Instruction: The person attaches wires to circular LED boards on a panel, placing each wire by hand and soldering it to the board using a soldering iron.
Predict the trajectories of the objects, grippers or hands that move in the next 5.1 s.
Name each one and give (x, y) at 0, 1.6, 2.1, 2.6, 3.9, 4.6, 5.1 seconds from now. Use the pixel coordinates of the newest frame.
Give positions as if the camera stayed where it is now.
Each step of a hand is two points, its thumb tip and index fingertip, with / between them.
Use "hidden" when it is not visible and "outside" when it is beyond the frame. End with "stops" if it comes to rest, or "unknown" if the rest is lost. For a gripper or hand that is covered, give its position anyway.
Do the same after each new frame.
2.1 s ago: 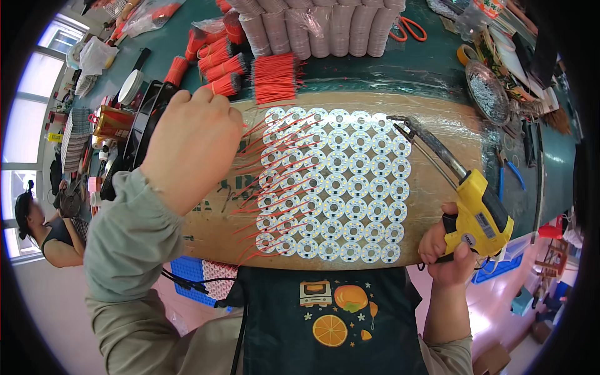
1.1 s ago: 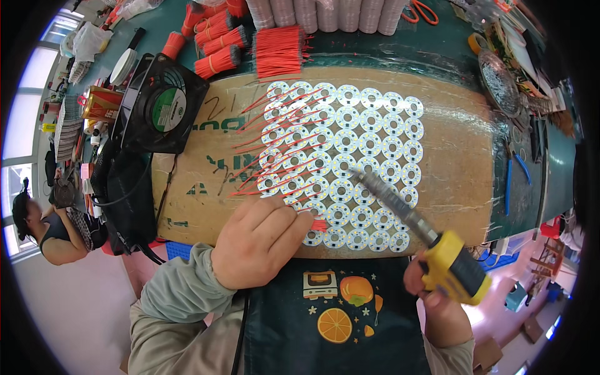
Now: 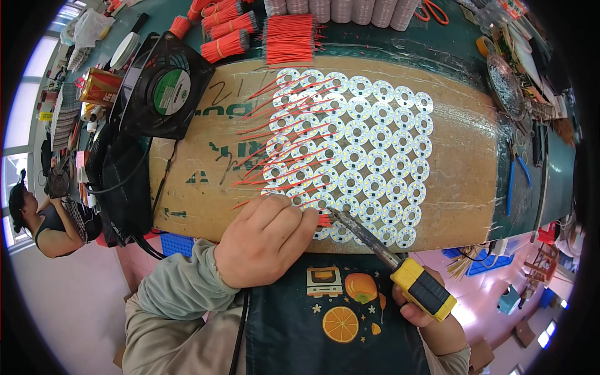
yellow soldering iron: (403, 269) (399, 281) (397, 280) (395, 280) (391, 283) (396, 284) (391, 283)
small bunch of red wires: (323, 221) (317, 238) stops
left hand: (292, 239)/(314, 210) (289, 254)/(308, 227) stops
right hand: (393, 313)/(395, 289) (392, 323)/(393, 289) (389, 319)/(389, 295) (392, 316)/(407, 305) (389, 318)/(390, 298) (386, 322)/(390, 292) (389, 320)/(389, 302)

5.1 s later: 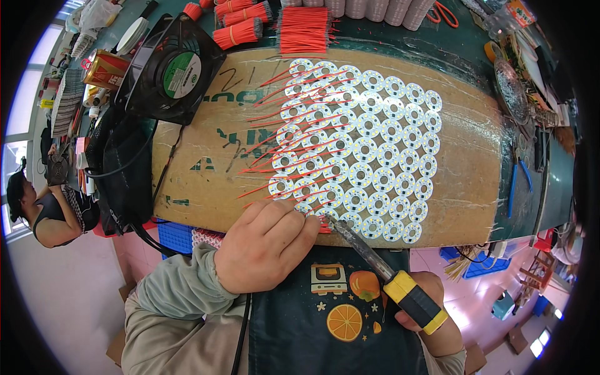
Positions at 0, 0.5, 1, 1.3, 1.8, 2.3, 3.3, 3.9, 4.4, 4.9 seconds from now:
yellow soldering iron: (393, 279) (393, 279) (398, 277) (397, 276) (397, 277) (403, 276) (384, 288) (393, 280) stops
right hand: (390, 317)/(390, 299) (389, 315)/(390, 296) (389, 317)/(391, 284) (388, 315)/(391, 283) (388, 315)/(390, 284) (390, 316)/(391, 285) stops

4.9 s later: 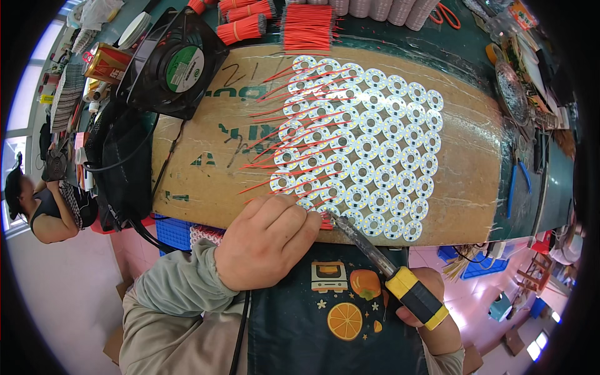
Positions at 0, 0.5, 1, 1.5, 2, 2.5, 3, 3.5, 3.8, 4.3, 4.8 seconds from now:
yellow soldering iron: (396, 276) (395, 274) (396, 277) (397, 276) (396, 274) (396, 275) (403, 280) stops
small bunch of red wires: (325, 225) (325, 225) (324, 226) (324, 224) (325, 224) (325, 224) (324, 230) (329, 236) stops

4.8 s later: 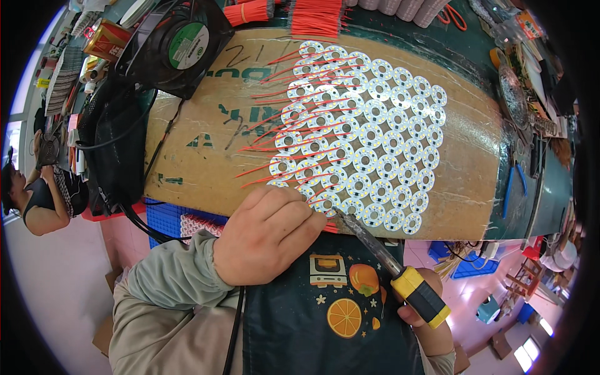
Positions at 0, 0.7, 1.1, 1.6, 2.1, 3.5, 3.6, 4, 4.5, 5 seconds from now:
yellow soldering iron: (401, 276) (399, 278) (399, 276) (404, 276) (413, 274) (406, 276) (409, 275) (405, 272) (408, 274) (412, 281)
small bunch of red wires: (330, 227) (330, 227) (330, 227) (329, 226) (344, 220) (346, 219) (346, 220) (346, 220) (346, 219) (350, 227)
left hand: (300, 238)/(317, 217) (300, 235)/(318, 216) (299, 235)/(317, 216) (301, 231)/(317, 216) (310, 224)/(335, 210) (321, 229)/(338, 206) (320, 229)/(338, 206) (321, 229)/(338, 206) (321, 229)/(338, 207) (318, 229)/(342, 215)
right hand: (391, 312)/(388, 289) (387, 315)/(390, 296) (387, 312)/(387, 286) (389, 314)/(392, 284) (397, 318)/(403, 281) (397, 315)/(400, 290) (399, 316)/(401, 284) (397, 311)/(403, 295) (396, 314)/(403, 292) (398, 323)/(402, 286)

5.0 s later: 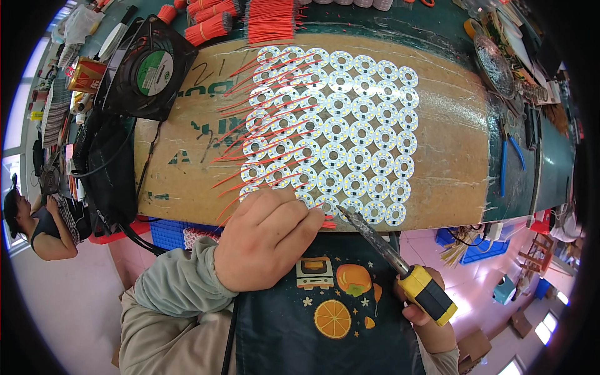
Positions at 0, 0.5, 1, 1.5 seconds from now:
right hand: (397, 318)/(400, 279) (397, 314)/(404, 293) stops

